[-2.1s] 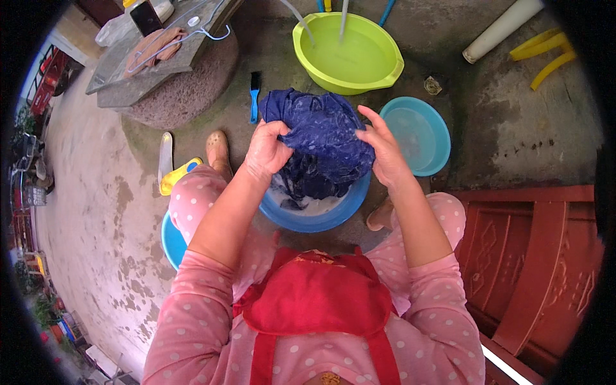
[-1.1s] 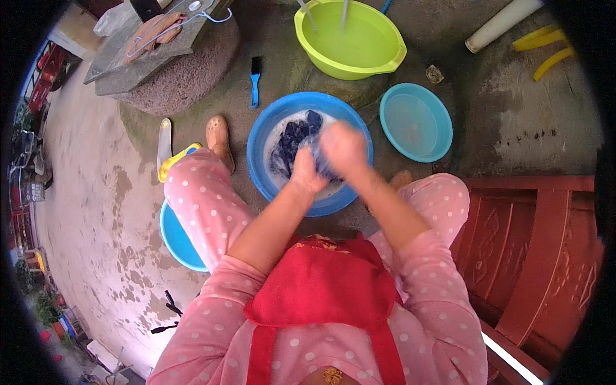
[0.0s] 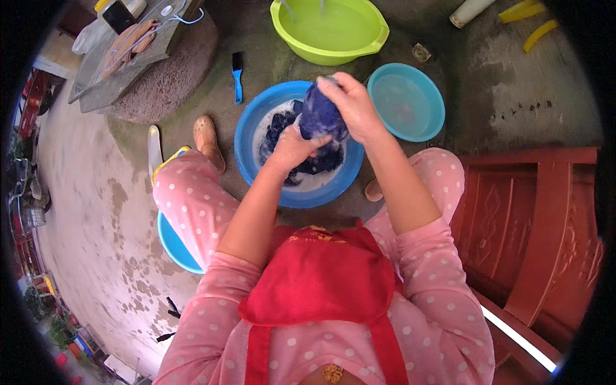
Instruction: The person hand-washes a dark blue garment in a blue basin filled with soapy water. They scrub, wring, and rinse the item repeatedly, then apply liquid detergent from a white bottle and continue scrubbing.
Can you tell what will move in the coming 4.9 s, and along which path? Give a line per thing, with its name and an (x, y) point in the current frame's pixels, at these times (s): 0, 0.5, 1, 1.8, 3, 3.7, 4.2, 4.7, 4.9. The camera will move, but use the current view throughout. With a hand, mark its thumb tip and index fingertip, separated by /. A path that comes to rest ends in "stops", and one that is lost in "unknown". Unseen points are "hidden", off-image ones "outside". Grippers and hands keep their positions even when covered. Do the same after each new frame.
dark blue garment: (313, 127) (294, 127) (306, 127) (298, 137) (313, 124) (316, 136) (314, 140) (299, 123) (297, 141)
left hand: (325, 130)/(315, 126) (276, 102)/(276, 104) (275, 106)/(283, 116) (309, 137)/(314, 133) (275, 96)/(287, 105) (290, 108)/(301, 113) (307, 117)/(315, 118) (283, 118)/(315, 127) (291, 128)/(314, 129)
right hand: (320, 83)/(320, 86) (310, 138)/(317, 136) (348, 96)/(347, 98) (309, 126)/(312, 132) (385, 84)/(381, 77) (355, 116)/(350, 106) (339, 109)/(336, 87) (303, 142)/(311, 134) (284, 177)/(287, 174)

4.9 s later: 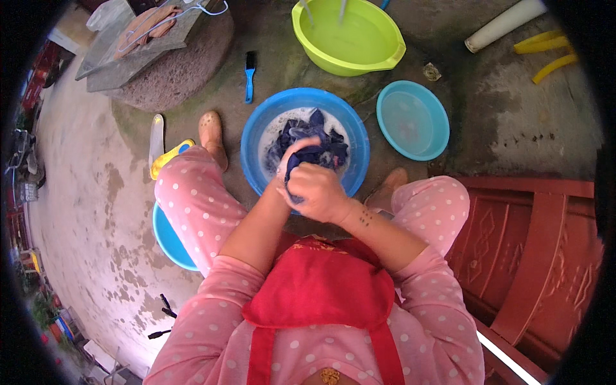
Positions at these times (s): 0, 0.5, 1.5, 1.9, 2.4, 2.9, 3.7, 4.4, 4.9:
dark blue garment: (310, 149) (309, 144) (311, 137) (311, 132) (312, 144) (309, 146) (315, 146) (309, 146) (309, 166)
left hand: (304, 135)/(326, 139) (313, 140)/(327, 137) (320, 142)/(312, 125) (307, 132)/(323, 129) (299, 142)/(311, 139) (293, 132)/(312, 127) (310, 144)/(324, 137) (312, 145)/(321, 143) (314, 155)/(304, 148)
right hand: (294, 184)/(298, 181) (323, 139)/(326, 140) (327, 132)/(330, 134) (308, 144)/(313, 127) (294, 153)/(302, 155) (312, 171)/(314, 122) (318, 139)/(327, 135) (328, 137)/(333, 141) (330, 164)/(332, 153)

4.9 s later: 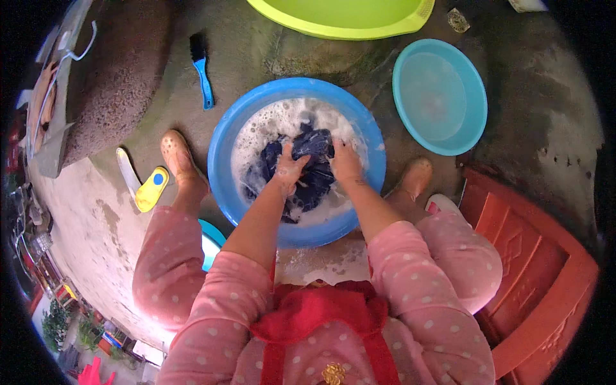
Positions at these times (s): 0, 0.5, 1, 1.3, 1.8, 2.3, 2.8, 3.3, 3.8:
dark blue garment: (306, 166) (300, 172) (283, 212) (271, 212) (278, 181) (301, 195) (286, 208) (275, 192) (288, 183)
left hand: (310, 155)/(296, 141) (295, 143)/(292, 139) (234, 178)/(291, 157) (272, 196)/(291, 189) (284, 176)/(303, 167) (298, 202)/(300, 151) (266, 182)/(304, 170) (286, 186)/(300, 184) (308, 180)/(326, 177)
right hand: (333, 156)/(334, 140) (323, 151)/(328, 137) (276, 235)/(279, 219) (275, 234)/(285, 228) (292, 175)/(299, 179) (337, 178)/(331, 175) (278, 254)/(280, 250) (278, 215)/(294, 218) (329, 154)/(336, 155)

